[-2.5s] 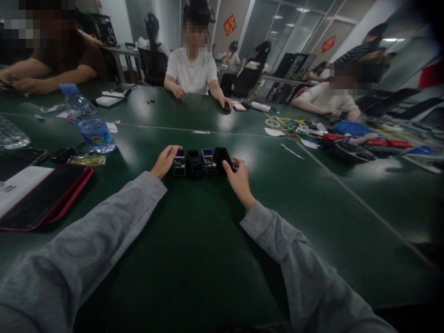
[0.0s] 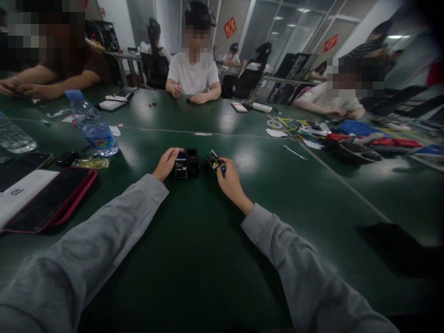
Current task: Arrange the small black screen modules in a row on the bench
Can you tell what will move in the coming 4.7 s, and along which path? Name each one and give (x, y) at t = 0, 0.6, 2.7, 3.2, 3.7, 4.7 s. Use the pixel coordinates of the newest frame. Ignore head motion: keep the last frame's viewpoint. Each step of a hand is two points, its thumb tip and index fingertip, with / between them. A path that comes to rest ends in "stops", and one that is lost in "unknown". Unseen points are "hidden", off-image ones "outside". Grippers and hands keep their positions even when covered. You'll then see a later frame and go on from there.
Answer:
black module casing: (398, 248) (398, 248) (398, 248) hidden hidden (225, 167)
green circuit board with screen: (215, 162) (218, 162) hidden hidden hidden (225, 164)
left hand: (178, 149)/(183, 152) (178, 149)/(183, 152) (171, 150)/(174, 153) stops

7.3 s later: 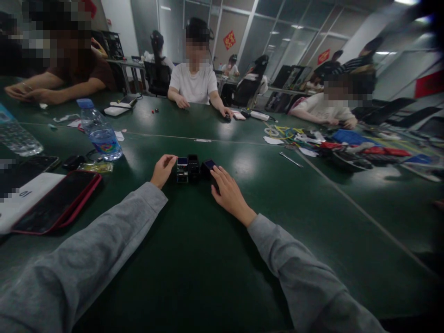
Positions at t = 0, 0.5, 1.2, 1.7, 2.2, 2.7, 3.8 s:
black module casing: (210, 170) (215, 166) (218, 166) (216, 166) (225, 167) (229, 168) (229, 168)
left hand: (176, 159)/(176, 159) (180, 165)/(167, 171) (182, 166)/(167, 171) (184, 169)/(169, 172) (184, 170)/(170, 172) (177, 161)/(172, 159) (180, 162)/(178, 158)
right hand: (214, 185)/(210, 170) (211, 177)/(211, 164) (200, 190)/(195, 179) (215, 179)/(212, 166) (226, 178)/(224, 166) (197, 183)/(195, 167) (202, 177)/(206, 164)

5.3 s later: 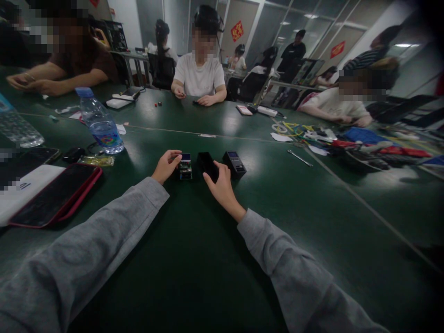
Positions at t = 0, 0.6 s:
left hand: (182, 157)/(181, 153) (187, 164)/(181, 153)

